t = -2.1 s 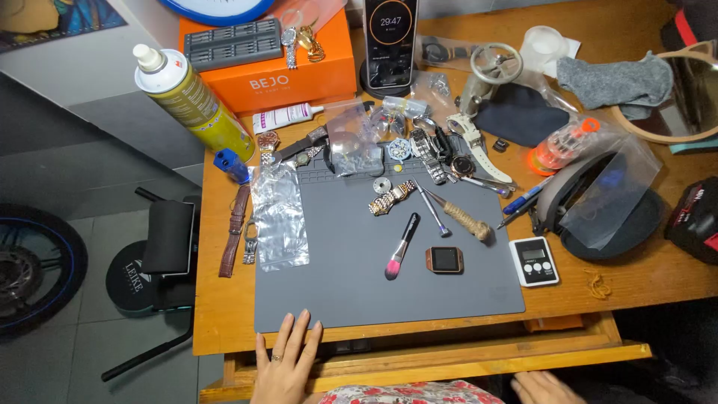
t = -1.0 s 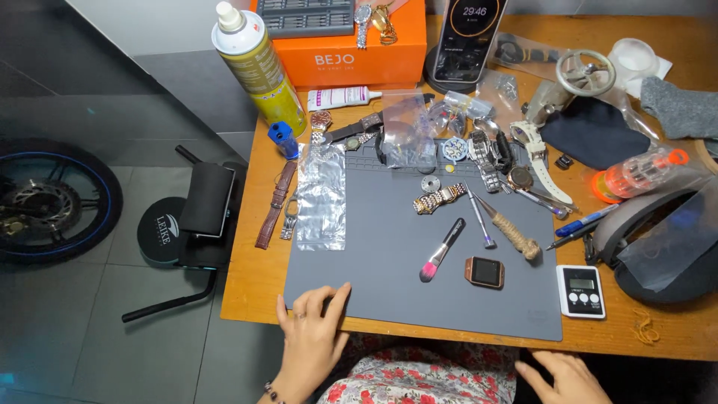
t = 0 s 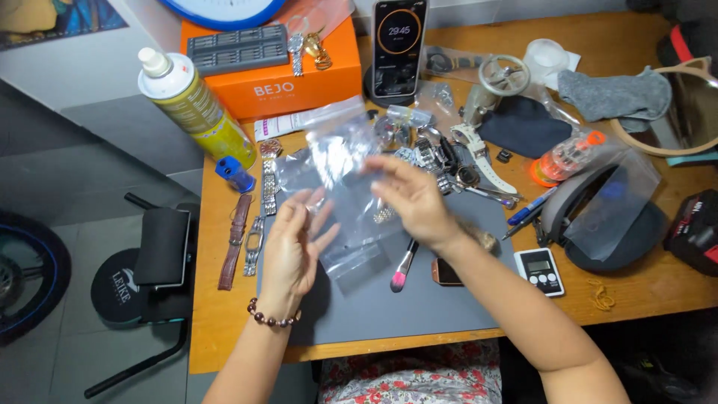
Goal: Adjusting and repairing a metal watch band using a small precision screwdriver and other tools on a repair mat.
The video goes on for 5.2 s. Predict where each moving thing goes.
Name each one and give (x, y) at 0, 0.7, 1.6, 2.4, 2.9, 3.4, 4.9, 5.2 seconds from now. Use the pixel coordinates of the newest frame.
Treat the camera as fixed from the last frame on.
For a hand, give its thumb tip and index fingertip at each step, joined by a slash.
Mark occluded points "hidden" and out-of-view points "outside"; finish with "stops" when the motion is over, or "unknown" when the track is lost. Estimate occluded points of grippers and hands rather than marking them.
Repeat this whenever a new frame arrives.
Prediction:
clear plastic zip bag: (353, 224) (546, 87) (625, 118) stops
small clear plastic bag: (340, 144) (555, 44) hidden hidden hidden hidden hidden hidden
black strap watch with yellow band: (354, 167) (354, 167) (356, 168) (359, 166) (379, 193) (367, 233) (378, 242) (354, 212)
left hand: (297, 203)/(307, 193) (350, 200)/(342, 176) (356, 202)/(347, 169) (357, 184)/(349, 157) (362, 182)/(384, 186) (371, 207)/(361, 233) (379, 220)/(380, 222) (341, 183)/(350, 197)
right hand: (369, 186)/(362, 156) (588, 105)/(592, 83) (518, 137)/(517, 114) (435, 179)/(429, 172) (410, 212)/(409, 178) (395, 243)/(378, 239) (388, 245)/(374, 237) (384, 260)/(375, 254)

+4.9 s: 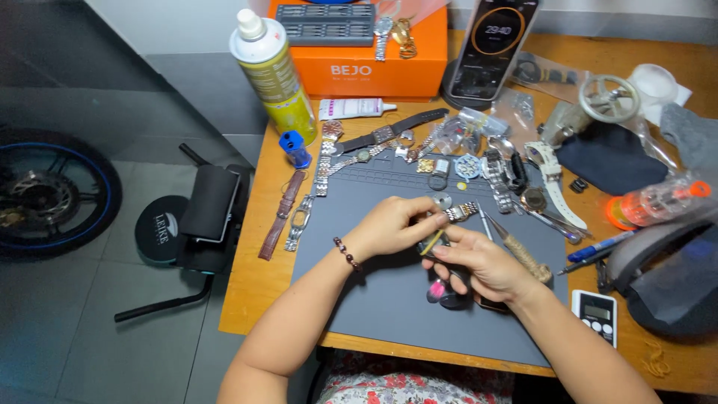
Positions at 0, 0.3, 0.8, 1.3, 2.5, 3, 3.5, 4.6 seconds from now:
black strap watch with yellow band: (434, 244) (407, 207) (375, 138) (370, 152) stops
silver metal band watch with dark dial: (496, 180) (496, 180) (501, 176) (529, 184) (438, 270) (438, 263) (439, 264) (455, 234)
gold and silver link watch: (460, 212) (460, 212) (460, 212) (475, 213) (414, 188) (413, 190) (412, 198) (400, 202)
left hand: (439, 221)/(438, 222) (404, 173)/(408, 189) (367, 142)/(354, 122) (487, 256)/(487, 202) (408, 214)/(411, 187) (407, 215)/(410, 190) (404, 214)/(400, 206) (450, 218)/(450, 228)
right hand: (440, 247)/(424, 235) (433, 262)/(423, 254) (497, 207)/(509, 191) (540, 187)/(533, 179) (448, 289)/(444, 270) (450, 287)/(444, 274) (497, 285)/(488, 276) (451, 274)/(449, 264)

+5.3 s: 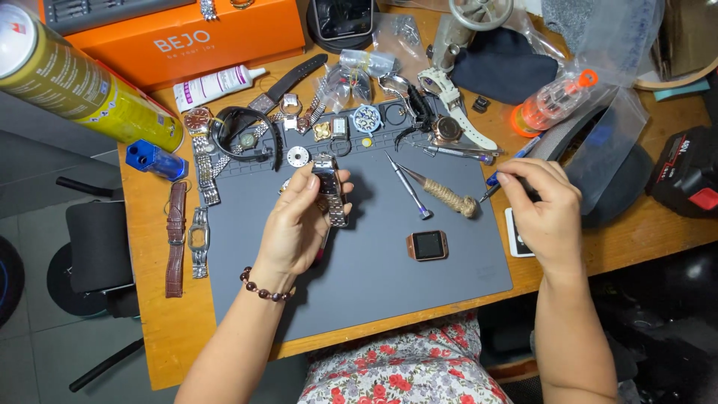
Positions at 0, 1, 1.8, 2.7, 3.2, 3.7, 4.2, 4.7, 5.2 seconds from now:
silver metal band watch with dark dial: (329, 189) (332, 195) (335, 213) (354, 213) (346, 223) (350, 227) (303, 185) (337, 231) (380, 267)
pink-tipped brush with black handle: (378, 251) (378, 251) (378, 251) (378, 251) (378, 251) (378, 251) (378, 251) (378, 251) (273, 225)
precision screwdriver with purple ring: (462, 153) (440, 156) (362, 192) (368, 199) (382, 162) (397, 137) (402, 158) (426, 141) (463, 145)
left hand: (311, 181)/(323, 164) (288, 173)/(329, 160) (308, 186)/(341, 176) (337, 200)/(355, 177) (336, 193)/(362, 189) (349, 201)/(366, 195) (306, 178)/(317, 172) (331, 201)/(349, 192) (393, 233)/(395, 225)
right hand: (502, 180)/(502, 169) (449, 161)/(452, 152) (357, 191)/(357, 189) (357, 210)/(339, 198) (387, 169)/(379, 149) (413, 164)/(393, 140) (389, 164)/(383, 162) (422, 133)/(423, 131) (304, 199)/(298, 206)

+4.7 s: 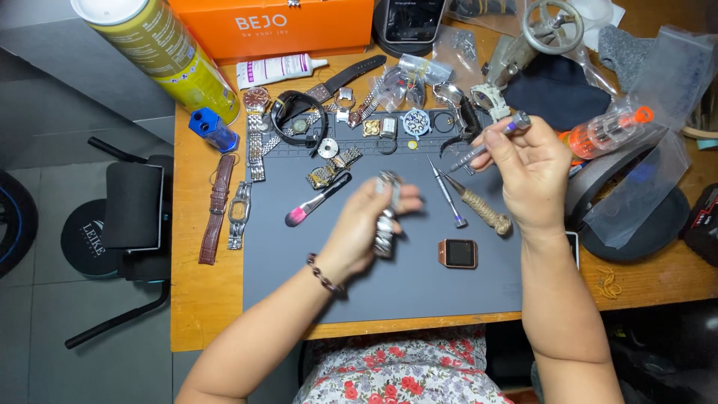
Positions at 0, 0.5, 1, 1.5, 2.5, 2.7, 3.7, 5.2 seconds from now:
silver metal band watch with dark dial: (386, 213) (410, 259) (397, 196) (387, 200) (390, 247) (396, 235) (397, 215) (389, 210)
pink-tipped brush with black handle: (317, 199) (322, 200) (561, 155) (554, 158) (538, 165) stops
precision screwdriver with purple ring: (494, 139) (518, 153) (536, 163) (506, 97) (329, 176) (357, 148) (409, 122) (438, 158)
left hand: (385, 184)/(400, 180) (429, 228)/(429, 223) (400, 172)/(414, 161) (395, 174)/(402, 168) (418, 204)/(424, 195) (413, 202)/(422, 194) (403, 188)/(415, 187) (385, 178)/(402, 173)
right hand: (492, 131)/(491, 130) (355, 180)/(347, 186) (558, 177)/(571, 173) (485, 102)/(487, 118) (332, 186)/(335, 160) (350, 157)/(348, 140) (401, 138)/(401, 132) (430, 159)/(440, 146)

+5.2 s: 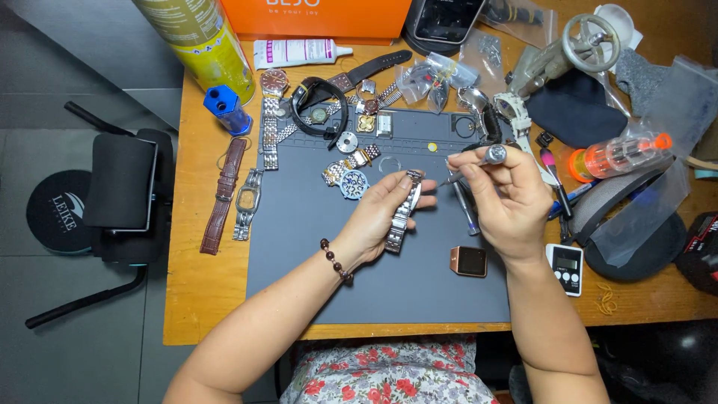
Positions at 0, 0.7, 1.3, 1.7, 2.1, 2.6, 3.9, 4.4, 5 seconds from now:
silver metal band watch with dark dial: (404, 211) (404, 212) (426, 209) stops
precision screwdriver with purple ring: (476, 165) (455, 172) (505, 159) (491, 166) (486, 169) stops
left hand: (404, 178)/(418, 173) (407, 180)/(419, 175) (427, 177)/(434, 174) (425, 176)/(434, 173) (435, 192)/(434, 179) stops
right hand: (467, 165)/(480, 153) (443, 172)/(455, 165) (493, 156)/(503, 150) (481, 164)/(488, 159) (471, 167)/(481, 161) stops

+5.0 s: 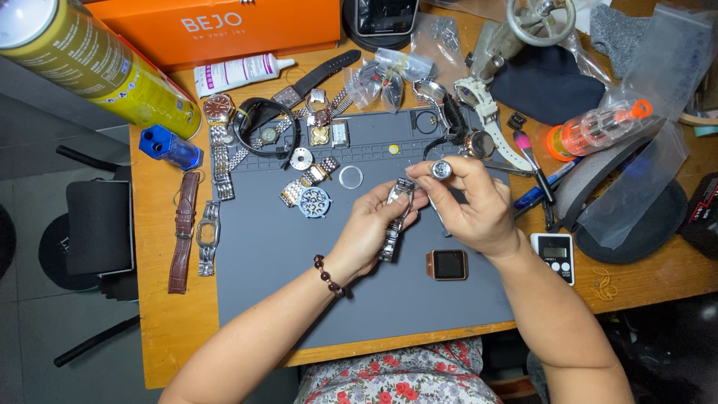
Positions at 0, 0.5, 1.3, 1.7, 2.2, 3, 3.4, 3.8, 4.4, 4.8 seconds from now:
precision screwdriver with purple ring: (435, 173) (434, 174) (442, 166) (456, 162) (444, 169) (431, 167) (441, 164) (435, 178) (432, 182) (429, 183)
right hand: (421, 174)/(431, 166) (421, 175)/(428, 168) (427, 170)/(439, 159) (442, 165)/(456, 154) (429, 173)/(442, 161) (421, 176)/(433, 135) (442, 167)/(444, 136) (435, 175)/(446, 165) (437, 175)/(442, 169) (432, 172)/(439, 166)

